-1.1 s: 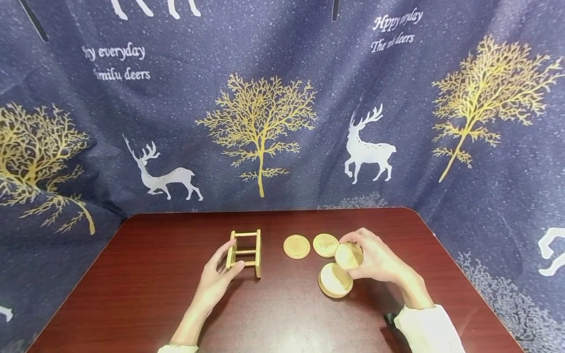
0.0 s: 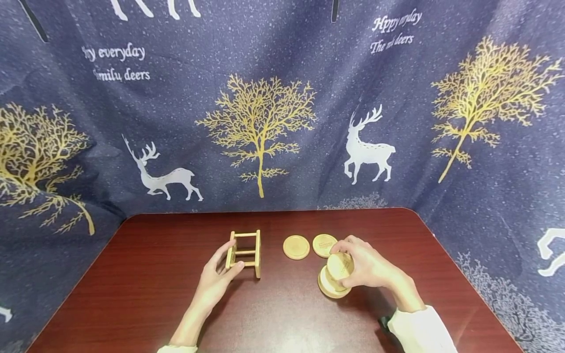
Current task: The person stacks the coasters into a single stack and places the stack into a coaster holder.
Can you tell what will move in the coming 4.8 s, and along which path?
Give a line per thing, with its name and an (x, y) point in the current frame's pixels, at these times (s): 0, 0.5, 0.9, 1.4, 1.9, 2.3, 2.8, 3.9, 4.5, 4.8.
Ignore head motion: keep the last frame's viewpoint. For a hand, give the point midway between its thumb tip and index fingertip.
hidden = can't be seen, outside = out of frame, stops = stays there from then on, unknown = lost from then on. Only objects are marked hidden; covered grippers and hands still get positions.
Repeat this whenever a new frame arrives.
round wooden coaster: (340, 266) (336, 270) (335, 273) stops
right hand: (336, 272) (332, 277) (330, 280) (329, 282) (328, 283) (328, 284) (326, 264) (326, 241) stops

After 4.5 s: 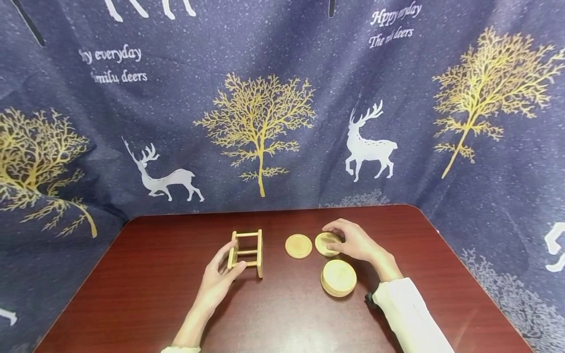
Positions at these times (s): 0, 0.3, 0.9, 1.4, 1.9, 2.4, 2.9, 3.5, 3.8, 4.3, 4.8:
round wooden coaster: (328, 244) (328, 244) (328, 244) (328, 244) (329, 244) (330, 245) (331, 245) (336, 243) (340, 242) (342, 241) (344, 245)
right hand: (325, 240) (324, 242) (323, 243) (324, 246) (324, 248) (326, 247) (327, 247) (332, 245) (336, 243) (337, 242) (339, 246)

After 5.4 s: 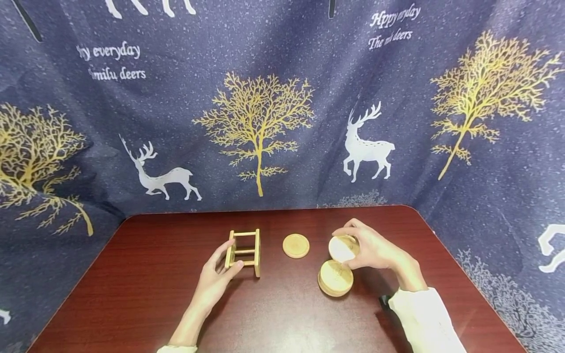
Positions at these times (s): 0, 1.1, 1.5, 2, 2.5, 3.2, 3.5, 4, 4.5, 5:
round wooden coaster: (343, 249) (339, 264) (337, 267) (335, 270) stops
right hand: (338, 253) (338, 271) (336, 275) (334, 278) (333, 279) (332, 280) (329, 275) (323, 265) (304, 254) (296, 249)

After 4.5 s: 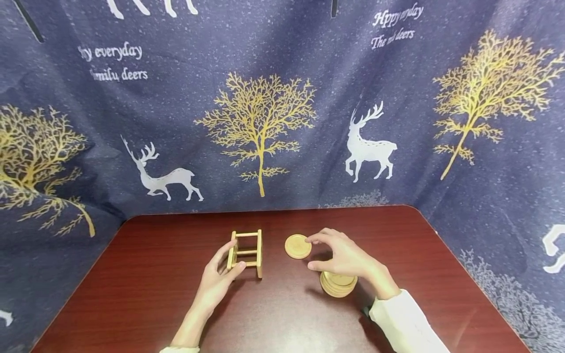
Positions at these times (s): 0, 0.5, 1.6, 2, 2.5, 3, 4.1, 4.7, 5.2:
right hand: (307, 255) (298, 249) (290, 246) stops

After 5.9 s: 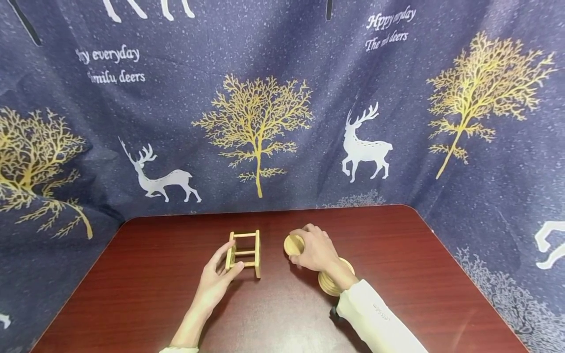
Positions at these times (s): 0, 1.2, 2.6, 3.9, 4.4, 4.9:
round wooden coaster: (295, 245) (297, 240) (308, 251) (328, 259) (333, 263) (337, 265)
right hand: (291, 247) (292, 241) (302, 252) (322, 260) (327, 263) (331, 267)

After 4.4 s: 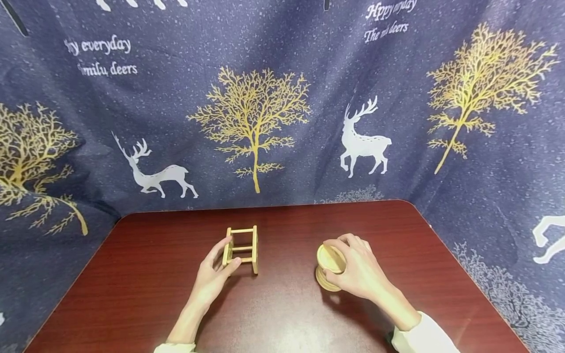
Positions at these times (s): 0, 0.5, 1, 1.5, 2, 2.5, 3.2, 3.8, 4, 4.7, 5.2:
right hand: (325, 259) (328, 263) (328, 266) (327, 268) (327, 269) (324, 268) (328, 272) (334, 279) stops

